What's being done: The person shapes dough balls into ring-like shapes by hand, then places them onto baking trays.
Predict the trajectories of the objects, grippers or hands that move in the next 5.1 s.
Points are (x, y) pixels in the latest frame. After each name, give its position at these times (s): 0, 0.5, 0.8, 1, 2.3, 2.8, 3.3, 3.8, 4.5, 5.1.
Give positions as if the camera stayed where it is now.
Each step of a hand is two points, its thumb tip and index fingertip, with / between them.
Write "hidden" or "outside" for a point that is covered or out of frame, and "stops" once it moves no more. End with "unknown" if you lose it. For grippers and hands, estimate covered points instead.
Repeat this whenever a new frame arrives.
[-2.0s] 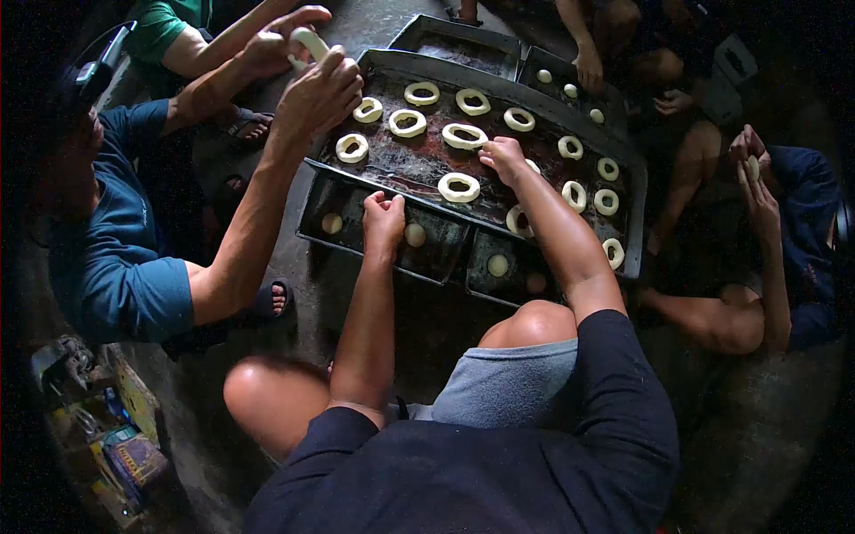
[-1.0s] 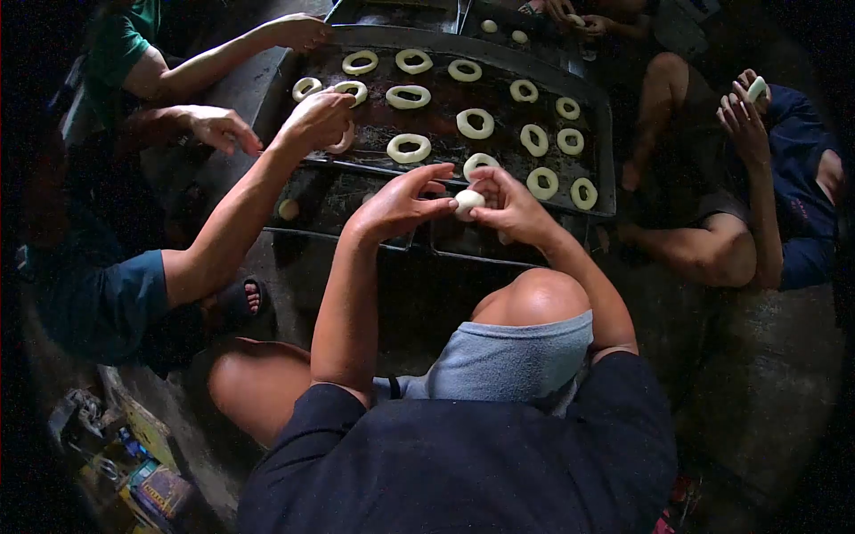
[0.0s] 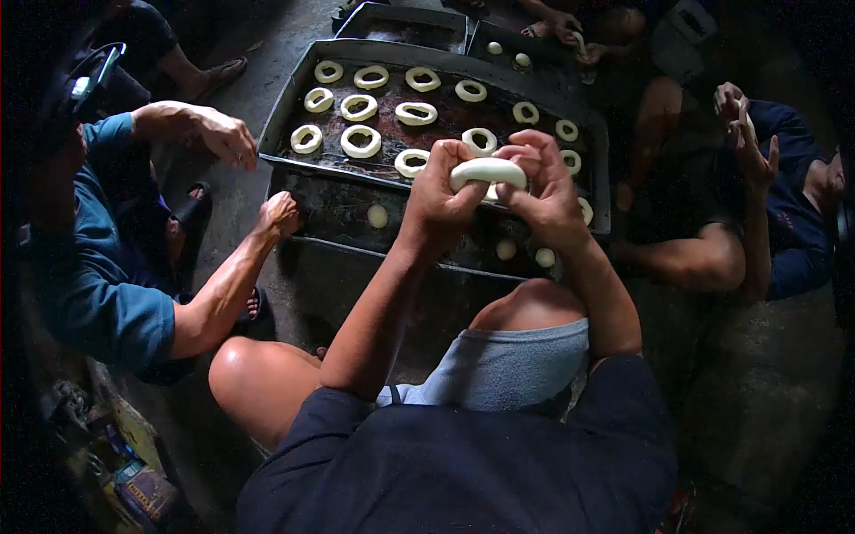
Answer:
pale dough piece: (488, 175) (483, 187) (485, 192) (483, 174) (469, 241) stops
pale dough piece: (506, 248) (506, 248) (506, 248) (506, 248) (495, 255) (502, 193) (507, 189) (495, 174) (504, 193) (505, 220)
left hand: (477, 181)/(475, 169) (488, 186)/(485, 159) (481, 193)/(484, 177) (476, 175)/(478, 159) (450, 200)/(442, 170) (501, 209)/(494, 186) (499, 209)/(497, 188) (489, 184)/(488, 173) (481, 196)/(486, 184) (485, 220)/(488, 213)
right hand: (498, 191)/(508, 143) (499, 194)/(488, 168) (502, 195)/(493, 153) (507, 188)/(492, 165) (498, 255)/(502, 245) (509, 207)/(501, 187) (511, 213)/(505, 193) (497, 200)/(494, 174) (512, 197)/(502, 180) (518, 222)/(513, 214)

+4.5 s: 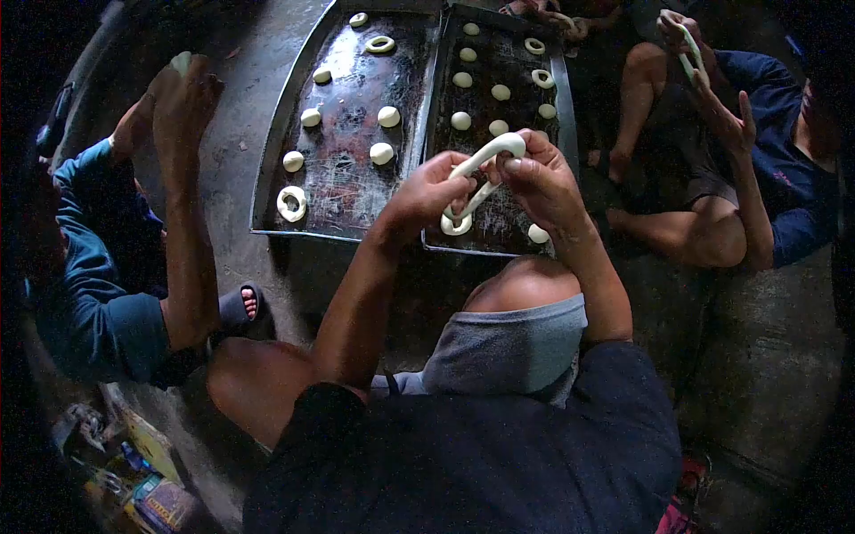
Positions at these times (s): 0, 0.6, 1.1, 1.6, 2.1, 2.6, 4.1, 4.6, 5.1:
pale dough piece: (484, 174) (491, 203) (500, 227) stops
pale dough piece: (538, 232) (538, 232) (529, 232) (524, 232) (499, 191) (492, 191) (516, 180) (544, 225) (538, 240)
left hand: (466, 175)/(471, 161) (475, 199)/(479, 191) (443, 187)/(430, 165) (473, 206)/(462, 179) (498, 201)/(495, 183) (491, 197)/(487, 186) (497, 188)/(498, 183) (480, 215)/(479, 194) (460, 202)/(461, 181)
right hand: (499, 174)/(487, 156) (510, 199)/(505, 190) (512, 227)/(508, 224) (526, 233)/(529, 225) (503, 203)/(498, 189) (496, 211)/(494, 198) (539, 181)/(531, 169) (547, 237)/(545, 230) (545, 183)/(551, 182)

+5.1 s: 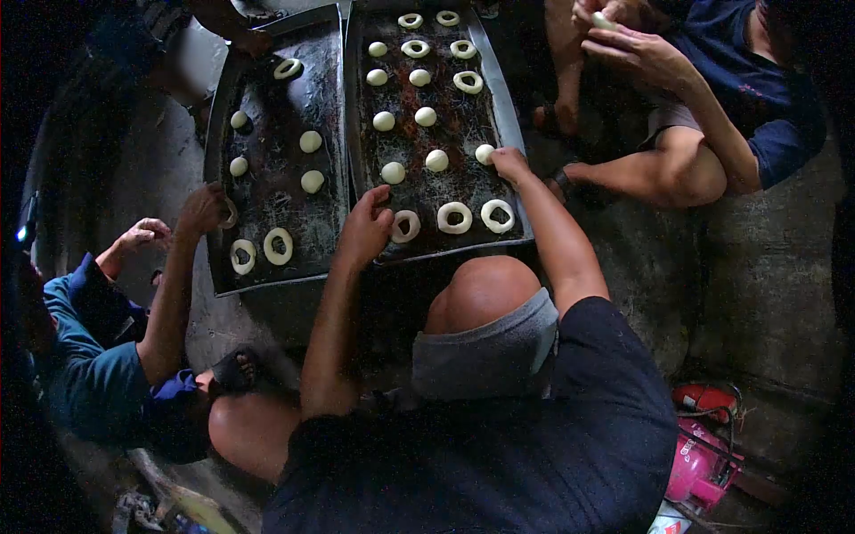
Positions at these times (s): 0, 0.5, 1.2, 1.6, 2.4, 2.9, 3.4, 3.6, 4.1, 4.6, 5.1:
pale dough piece: (485, 155) (409, 180) (393, 186) (382, 187) (404, 185) (466, 174) (477, 165) stops
pale dough piece: (437, 160) (437, 160) (437, 160) (437, 160) (437, 160) (437, 160) (437, 160) (436, 161) (395, 185) (393, 194) (386, 184)
left hand: (386, 210)/(384, 186) (408, 197)/(401, 168) (389, 197)/(384, 176) (384, 189)/(382, 168) (398, 192)/(398, 167) (416, 214)/(397, 183) (375, 197)/(351, 175) (377, 198)/(352, 176) (392, 197)/(391, 178) (383, 197)/(379, 177) (379, 189)/(383, 175)
right hand: (488, 155)/(495, 152) (419, 194)/(413, 177) (410, 197)/(410, 144) (408, 203)/(397, 137) (430, 209)/(415, 188) (468, 185)/(460, 175) (487, 161)/(489, 151) (449, 154)/(449, 142) (404, 199)/(396, 183) (401, 213)/(391, 167) (407, 197)/(397, 185)

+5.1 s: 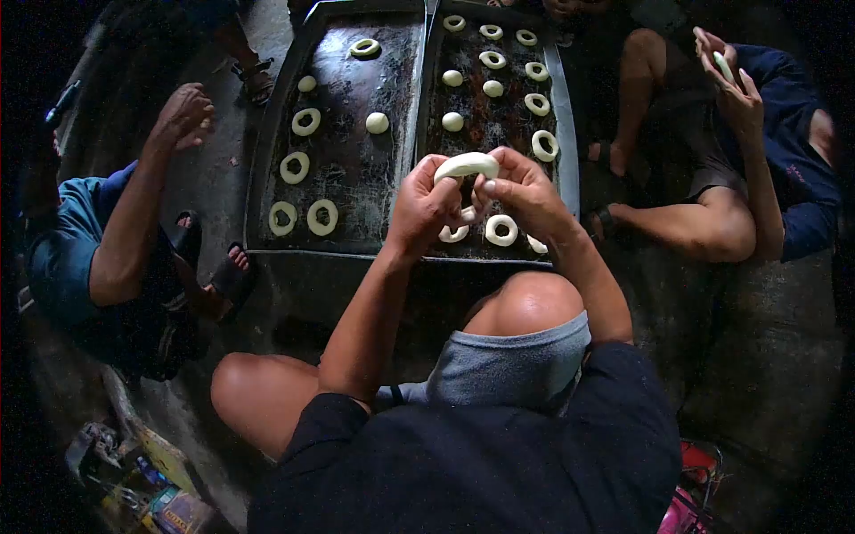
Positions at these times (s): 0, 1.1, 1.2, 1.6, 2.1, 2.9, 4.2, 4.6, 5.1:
pale dough piece: (466, 176) (493, 176) (489, 174) hidden hidden hidden hidden hidden (493, 181)
pale dough piece: (454, 171) (454, 171) (454, 171) (454, 173) (445, 171) (457, 179) (478, 197) (476, 200) (455, 164)
left hand: (459, 179)/(464, 167) (443, 200)/(434, 174) (431, 193)/(422, 167) (401, 178)/(388, 155) (441, 182)/(438, 167) (456, 193)/(450, 162) (469, 211)/(474, 202) (463, 205)/(464, 198) (425, 197)/(417, 179)
right hand: (485, 193)/(476, 179) (492, 175)/(490, 175) (496, 170)/(491, 169) (471, 168)/(472, 159) (451, 187)/(446, 172) (468, 190)/(466, 170) (497, 185)/(484, 174) (496, 194)/(489, 183) (456, 165)/(453, 162)

